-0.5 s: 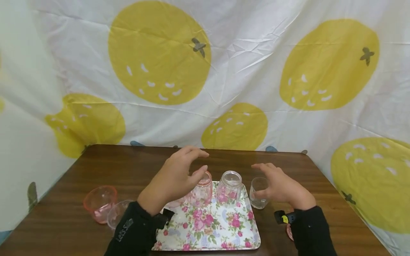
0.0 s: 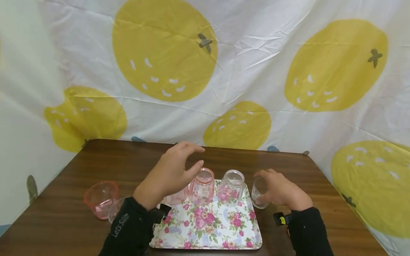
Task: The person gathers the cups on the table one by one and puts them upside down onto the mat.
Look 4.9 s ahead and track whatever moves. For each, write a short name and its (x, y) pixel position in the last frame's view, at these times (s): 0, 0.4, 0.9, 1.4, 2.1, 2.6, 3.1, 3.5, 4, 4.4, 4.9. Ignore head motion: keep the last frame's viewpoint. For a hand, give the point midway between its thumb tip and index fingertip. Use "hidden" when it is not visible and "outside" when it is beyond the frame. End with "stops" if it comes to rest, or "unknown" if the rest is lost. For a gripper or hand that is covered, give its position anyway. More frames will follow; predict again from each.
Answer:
clear plastic cup: (261, 193) (261, 192) (263, 185) (269, 175) (257, 164) (246, 165) (241, 167) (236, 169) (231, 168) (228, 168) (223, 167)
left hand: (201, 156) (201, 154) (201, 156) (200, 158) (207, 160) (214, 162) (216, 163) (217, 163) (217, 162) (215, 162) (210, 160)
right hand: (248, 184) (248, 183) (253, 177) (260, 168) (258, 159) (249, 159) (245, 161) (240, 162) (236, 163) (233, 164) (237, 159)

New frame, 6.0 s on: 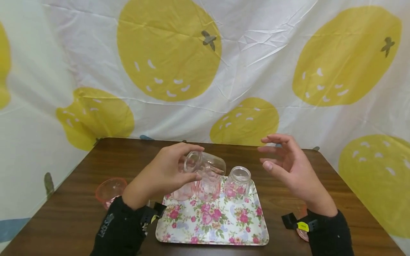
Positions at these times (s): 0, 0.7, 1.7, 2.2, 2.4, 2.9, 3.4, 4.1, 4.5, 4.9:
clear plastic cup: (205, 168) (191, 184) (181, 206) (180, 207) (180, 207) (180, 206) stops
clear plastic cup: (127, 206) (127, 206) (127, 206) (127, 206) (127, 206) (127, 206) (127, 206) (138, 212) (138, 212) (139, 203)
left hand: (200, 161) (190, 177) (182, 198) (182, 198) (182, 198) (183, 196) (165, 189) (148, 207) (145, 207) (146, 198)

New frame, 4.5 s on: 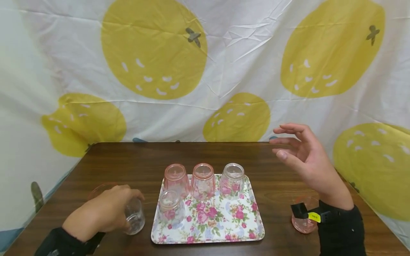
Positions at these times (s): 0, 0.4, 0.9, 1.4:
clear plastic cup: (131, 216) (132, 207) (137, 190) (150, 173)
left hand: (139, 210) (140, 202) (145, 185) (152, 169)

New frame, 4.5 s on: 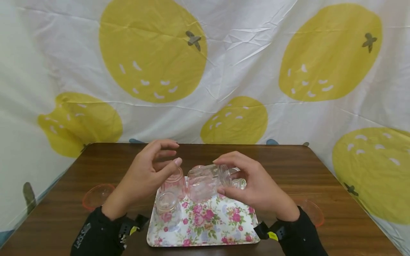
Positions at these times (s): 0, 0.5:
clear plastic cup: (208, 182) (203, 194)
right hand: (212, 173) (201, 185)

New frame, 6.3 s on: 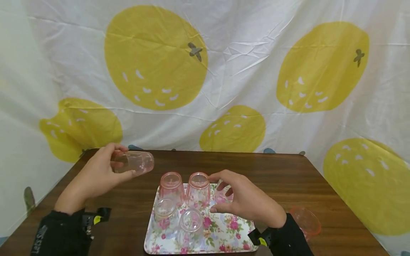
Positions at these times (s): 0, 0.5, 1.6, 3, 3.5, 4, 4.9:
pink plastic cup: (136, 163) (171, 168) (200, 172) (208, 172) (209, 179) (214, 188) (214, 203)
left hand: (136, 159) (167, 163) (190, 168) (187, 161) (181, 158) (180, 160) (179, 164)
right hand: (205, 189) (204, 180) (209, 168) (216, 167) (216, 171) (213, 181) (209, 196)

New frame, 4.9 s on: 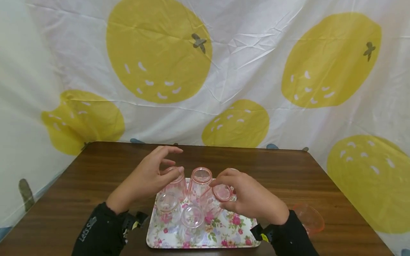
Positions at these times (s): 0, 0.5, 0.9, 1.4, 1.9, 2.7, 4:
pink plastic cup: (216, 198) (217, 204) (220, 209) (218, 210) (219, 206) stops
right hand: (211, 191) (209, 195) (212, 198) (210, 198) (210, 195) (226, 182) (289, 211)

